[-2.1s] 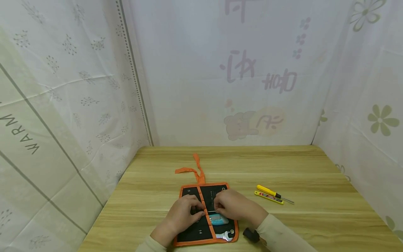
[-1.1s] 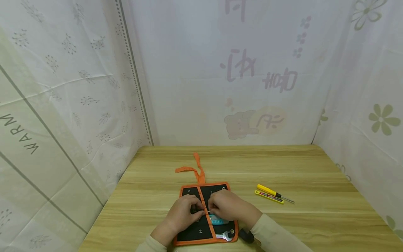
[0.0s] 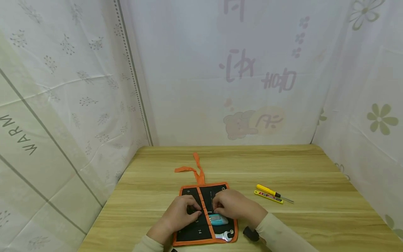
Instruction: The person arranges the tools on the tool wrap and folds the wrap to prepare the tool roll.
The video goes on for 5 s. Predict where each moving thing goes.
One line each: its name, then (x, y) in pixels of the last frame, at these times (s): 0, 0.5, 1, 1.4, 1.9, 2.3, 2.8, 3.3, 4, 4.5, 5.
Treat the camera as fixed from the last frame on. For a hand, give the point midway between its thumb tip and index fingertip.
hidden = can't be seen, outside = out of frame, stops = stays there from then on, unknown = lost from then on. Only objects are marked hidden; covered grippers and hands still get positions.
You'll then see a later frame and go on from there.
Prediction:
right hand: (211, 214) (207, 213) (205, 215) (206, 215) (211, 213) (221, 207) (233, 202) (243, 198) (260, 194) (268, 190) (271, 192)

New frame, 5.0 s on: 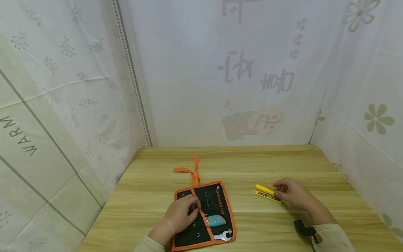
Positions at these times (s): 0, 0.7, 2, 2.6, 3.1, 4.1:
yellow-handled screwdriver: (271, 193) (271, 192) (271, 192) (271, 190) (268, 187) (261, 188)
right hand: (270, 192) (269, 195) (270, 196) (267, 193) (264, 191) (256, 192)

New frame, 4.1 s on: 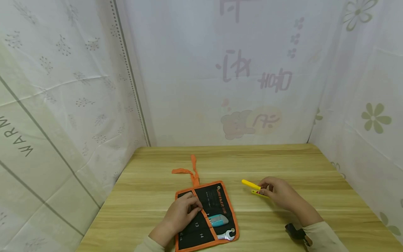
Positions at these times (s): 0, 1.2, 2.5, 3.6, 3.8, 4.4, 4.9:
yellow-handled screwdriver: (259, 188) (237, 191) (224, 195) (219, 199) (219, 200) (217, 201) (217, 203)
right hand: (254, 191) (233, 194) (220, 197) (214, 201) (213, 202) (211, 203) (211, 206)

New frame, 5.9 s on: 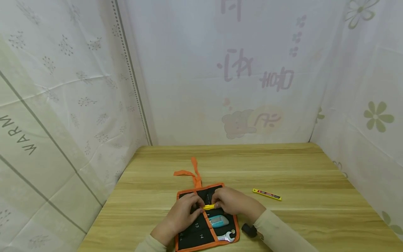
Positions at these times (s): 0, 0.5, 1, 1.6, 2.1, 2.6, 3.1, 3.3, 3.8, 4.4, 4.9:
right hand: (209, 209) (210, 208) (218, 207) (228, 206) (227, 204) (221, 204) (216, 206) (214, 206) (213, 207) (210, 208) (208, 208)

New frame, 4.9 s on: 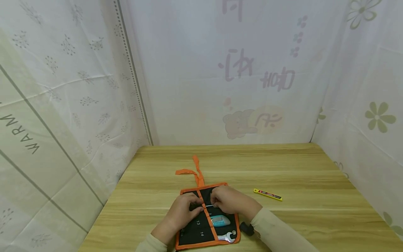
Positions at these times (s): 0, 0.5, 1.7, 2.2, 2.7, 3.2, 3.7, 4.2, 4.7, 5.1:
right hand: (209, 208) (209, 208) (215, 206) (227, 201) (244, 194) (254, 190) (262, 191) (265, 197) (268, 199) (268, 199)

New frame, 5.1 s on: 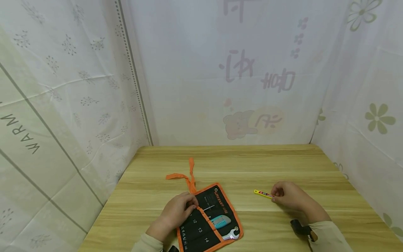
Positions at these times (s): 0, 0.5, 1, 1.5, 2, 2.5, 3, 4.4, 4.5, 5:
flat yellow blade case: (267, 195) (266, 194) (265, 194) (253, 192) (242, 192) (228, 194) (221, 196) (213, 200) stops
right hand: (268, 200) (267, 199) (264, 198) (253, 195) (241, 195) (227, 196) (221, 198) (210, 201) stops

